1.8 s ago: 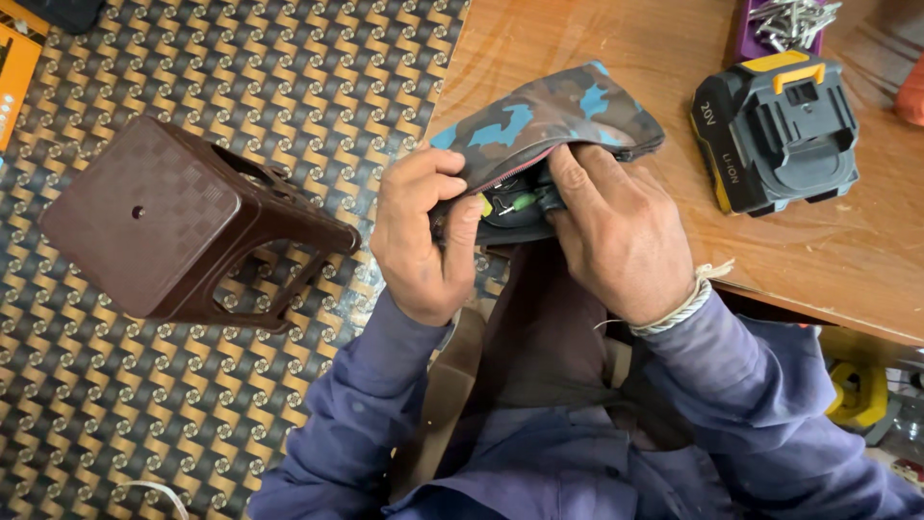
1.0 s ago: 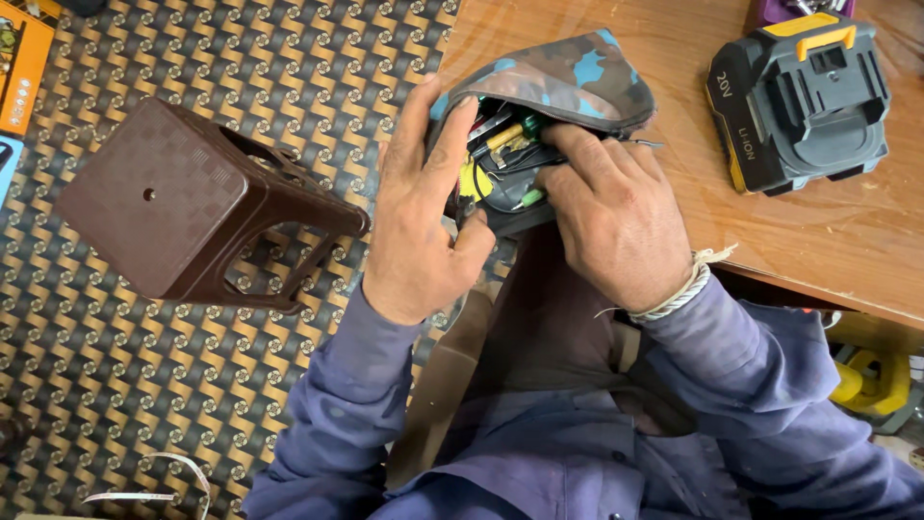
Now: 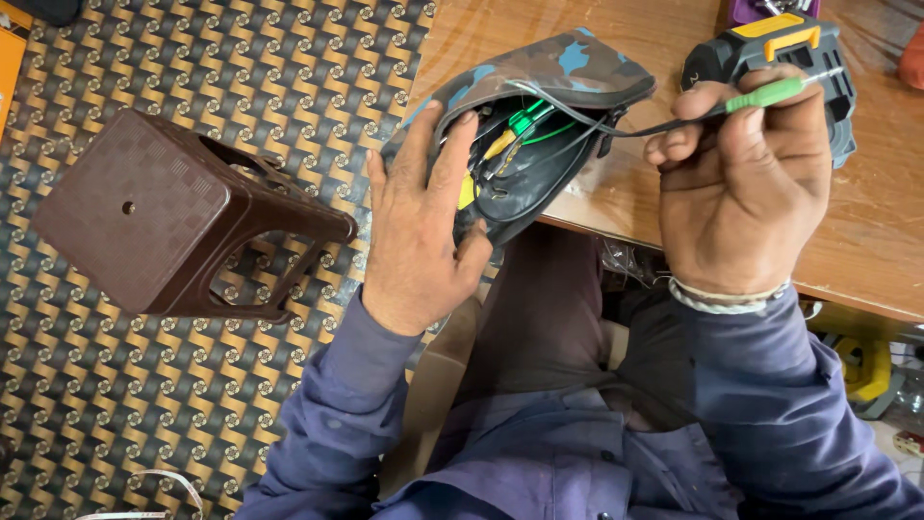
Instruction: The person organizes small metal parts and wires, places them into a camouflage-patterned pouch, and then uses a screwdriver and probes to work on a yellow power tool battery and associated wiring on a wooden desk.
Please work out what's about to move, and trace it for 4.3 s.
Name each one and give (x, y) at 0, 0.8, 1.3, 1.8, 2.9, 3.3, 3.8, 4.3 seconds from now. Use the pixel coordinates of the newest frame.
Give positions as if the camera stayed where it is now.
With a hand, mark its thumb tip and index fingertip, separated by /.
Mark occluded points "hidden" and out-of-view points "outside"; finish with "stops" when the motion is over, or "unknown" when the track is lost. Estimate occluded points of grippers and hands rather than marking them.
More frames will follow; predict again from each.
camouflage zip pouch: (520, 130) (505, 119) (518, 113) (527, 111) (521, 113) (514, 121) (514, 128) (561, 83)
cable with green audio plug: (758, 98) (873, 92) (875, 101) (871, 120) (534, 170) (546, 172) (601, 18) hidden
black USB cable: hidden hidden hidden hidden hidden hidden (531, 70) (596, 51)
left hand: (478, 227)/(466, 114) (476, 220)/(446, 115) (479, 218)/(447, 115) (480, 183)/(439, 99) (458, 200)/(452, 88) (470, 193)/(445, 70) (501, 179)/(457, 76) (532, 130)/(499, 22)
right hand: (753, 115)/(755, 111) (875, 122)/(866, 104) (860, 138)/(854, 115) (856, 156)/(844, 144) (547, 182)/(540, 156) (573, 166)/(545, 146) (601, 33)/(603, 42) outside/(656, 8)

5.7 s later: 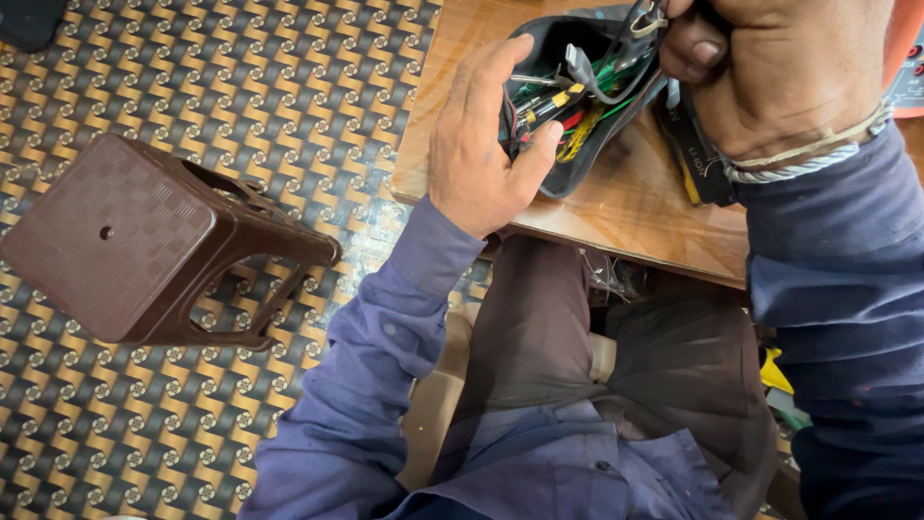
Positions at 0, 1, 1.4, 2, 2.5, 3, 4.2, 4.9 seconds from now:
camouflage zip pouch: (577, 98) (564, 115) (564, 115) (564, 115) (565, 94) (555, 77) (541, 117) (525, 104)
cable with green audio plug: hidden hidden (674, 3) (726, 9) (665, 32) (601, 57) (891, 8) (892, 134)
black USB cable: (614, 65) (576, 83) (591, 60) (607, 61) (646, 53) (541, 128) (741, 108) (772, 211)
left hand: (548, 127)/(515, 48) (532, 90)/(522, 72) (446, 74)/(466, 71) (487, 129)/(487, 111) (513, 137)/(499, 84) (522, 110)/(490, 116) (478, 156)/(471, 137) (460, 138)/(449, 131)
right hand: outside/(697, 4) outside/(629, 16) outside/(621, 23) (681, 10)/(667, 19) outside/(702, 13) (586, 76)/(578, 59) (850, 21)/(826, 11) (851, 145)/(832, 128)

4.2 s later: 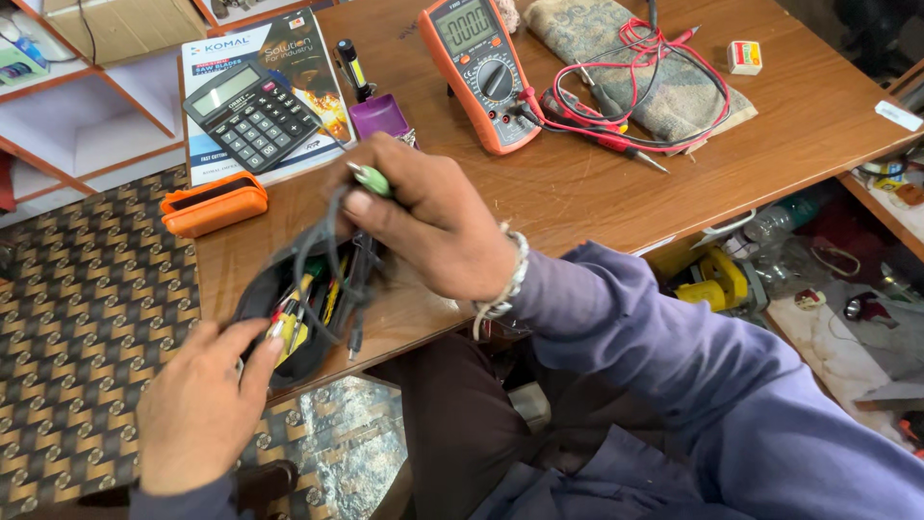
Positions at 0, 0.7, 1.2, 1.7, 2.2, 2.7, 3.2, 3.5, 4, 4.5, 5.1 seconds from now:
camouflage zip pouch: (296, 296) (292, 286) (288, 282) (278, 288) stops
cable with green audio plug: (372, 181) (461, 213) (490, 214) (476, 204) (462, 245) (475, 253) (478, 254) (478, 264) (466, 283) (426, 312) (404, 334)
black USB cable: (339, 267) (435, 290) (459, 290) (498, 269) (381, 292) (427, 289) (432, 293) (397, 300) (397, 305) (396, 347) (384, 370)
left hand: (272, 346)/(262, 334) (256, 339)/(248, 337) (240, 327)/(232, 325) (478, 396)/(411, 310) (393, 336)/(410, 327) (427, 348)/(421, 328) (433, 341)/(432, 326) (395, 326)/(415, 323) (421, 346)/(410, 303) (388, 360)/(377, 333) (396, 387)/(379, 355)
right hand: (354, 200)/(344, 197) (444, 232)/(430, 227) (466, 235)/(457, 222) (463, 213)/(452, 210) (435, 262)/(422, 253) (446, 270)/(437, 259) (450, 269)/(442, 260) (445, 277)/(434, 273) (441, 299)/(430, 296) (427, 338)/(416, 294) (408, 392)/(388, 303)

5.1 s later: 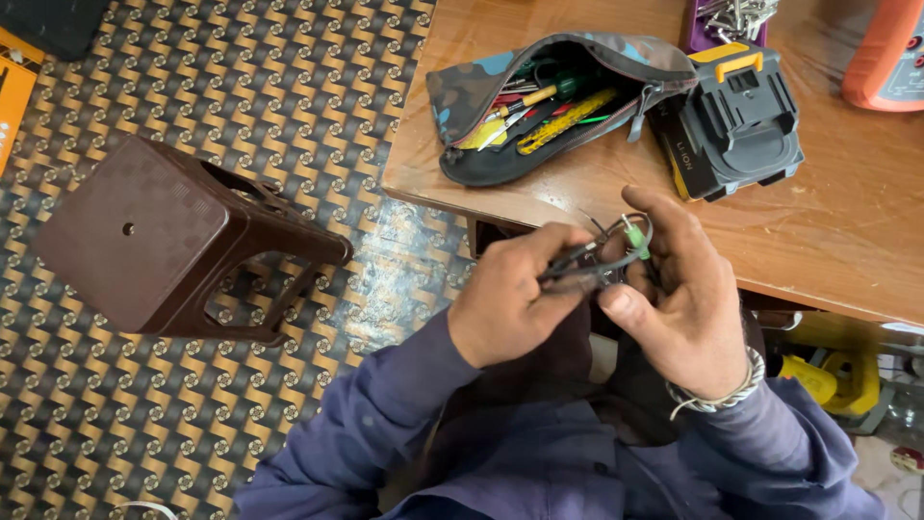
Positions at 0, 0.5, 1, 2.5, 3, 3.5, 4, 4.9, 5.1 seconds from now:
camouflage zip pouch: (549, 104) (549, 104) (521, 99) (563, 93) (545, 110) stops
cable with green audio plug: (637, 241) (660, 309) hidden hidden hidden hidden hidden hidden hidden
black USB cable: (585, 260) (468, 202) (385, 188) (526, 145) (441, 158) (441, 174) (589, 301) (643, 358) (648, 366)
black and yellow power tool battery: (728, 123) (728, 123) (728, 123) (728, 123) (728, 123) (739, 118) (823, 168) (808, 182) (808, 182)
left hand: (584, 284)/(591, 243) (492, 177)/(481, 154) (415, 188)/(400, 169) (488, 158)/(492, 137) (453, 159)/(436, 148) (463, 176)/(441, 157) (599, 298)/(610, 267) (647, 361)/(651, 334) (647, 371)/(657, 344)
right hand: (605, 299)/(633, 197) (670, 297)/(652, 271) (547, 146)/(529, 117) (682, 104)/(684, 89) (764, 91)/(787, 50) (699, 189)/(802, 100) (804, 242)/outside outside outside

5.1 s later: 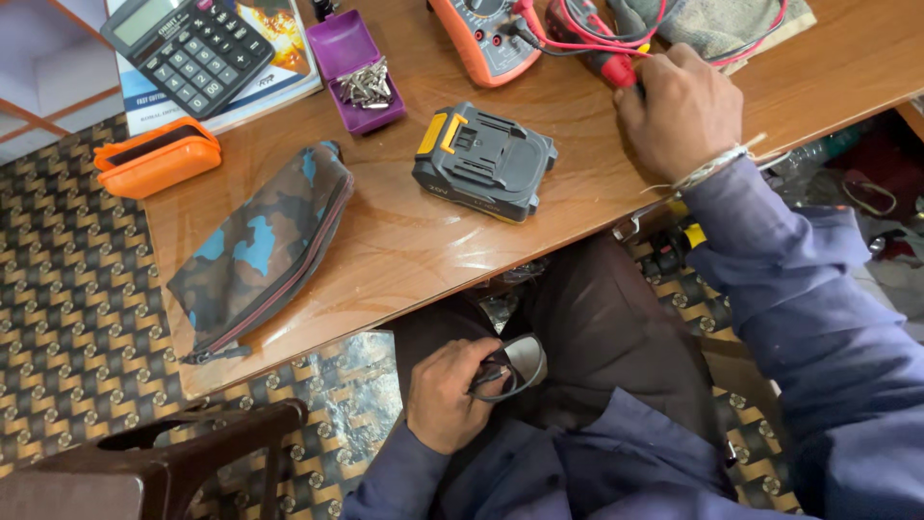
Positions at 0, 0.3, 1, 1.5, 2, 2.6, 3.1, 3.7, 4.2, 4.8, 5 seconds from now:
black USB cable: (501, 370) (489, 367) (497, 376) (494, 376) (499, 374) (517, 344) (597, 126) (656, 100) (621, 95) (687, 135) (692, 91)
red and black electric screwdriver: (599, 51) (646, 84) (636, 125) (613, 203) (610, 155) (615, 162) (631, 136) (629, 141) stops
silver screwdriver bit: hidden hidden (752, 65) (672, 85) (667, 56) (671, 78) (634, 100) (644, 110) (652, 119) (679, 95) (692, 83)
left hand: (504, 373)/(495, 347) (493, 370)/(483, 348) (504, 377)/(493, 357) (501, 378)/(490, 358) (504, 379)/(495, 358) (535, 340)/(527, 313) (626, 135)/(615, 103) (676, 98)/(663, 62) (671, 85)/(648, 63) (676, 112)/(671, 98) (689, 63)/(673, 60)
right hand: (623, 94)/(645, 88) (717, 98)/(723, 94) (707, 98)/(706, 78) (661, 112)/(639, 123) (648, 108)/(645, 87) (640, 120)/(645, 109) (612, 139)/(638, 104) (622, 143)/(621, 86) (628, 152)/(621, 102) (614, 158)/(618, 122) (614, 150)/(611, 118)

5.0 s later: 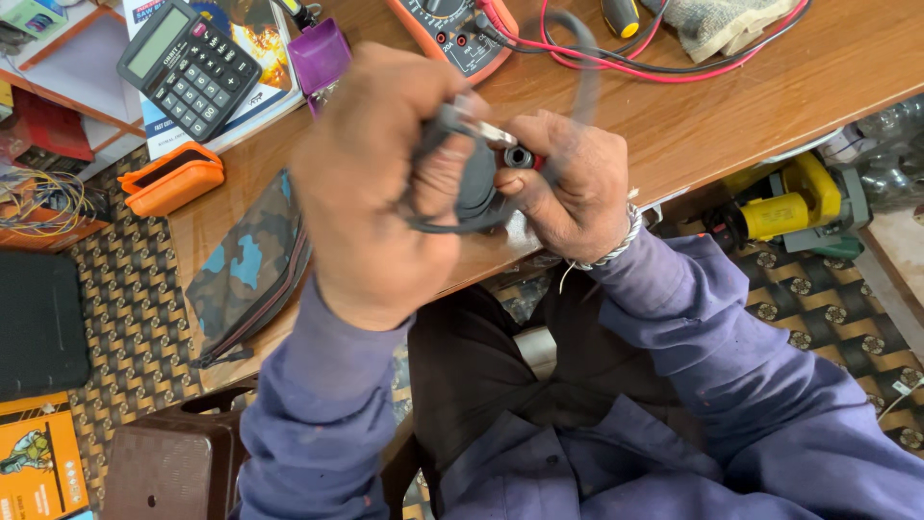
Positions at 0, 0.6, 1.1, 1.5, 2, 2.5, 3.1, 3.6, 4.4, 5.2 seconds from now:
black USB cable: (491, 144) (351, 100) (474, 139) (514, 161) (536, 161) (476, 153) (426, 148) (455, 149) (482, 187) (456, 211)
red and black electric screwdriver: (528, 160) (527, 168) (525, 172) (529, 180) (529, 178) (530, 175) (528, 154) (517, 163) (518, 166) (520, 193)
silver screwdriver bit: (494, 134) (462, 133) (489, 151) (499, 155) (508, 160) (515, 163) (525, 143) hidden hidden hidden
left hand: (481, 118)/(462, 118) (410, 107)/(417, 110) (469, 127)/(457, 134) (498, 145)/(477, 139) (496, 148)/(481, 128) (497, 157)/(485, 131) (477, 134)/(466, 112) (498, 124)/(475, 113) (499, 150)/(485, 137) (497, 173)/(490, 157)
right hand: (499, 176)/(504, 140) (498, 178)/(506, 150) (495, 180)/(503, 152) (491, 185)/(497, 146) (493, 183)/(497, 148) (494, 187)/(508, 141) (501, 168)/(500, 131) (486, 177)/(489, 129) (486, 176)/(492, 142) (488, 211)/(499, 160)

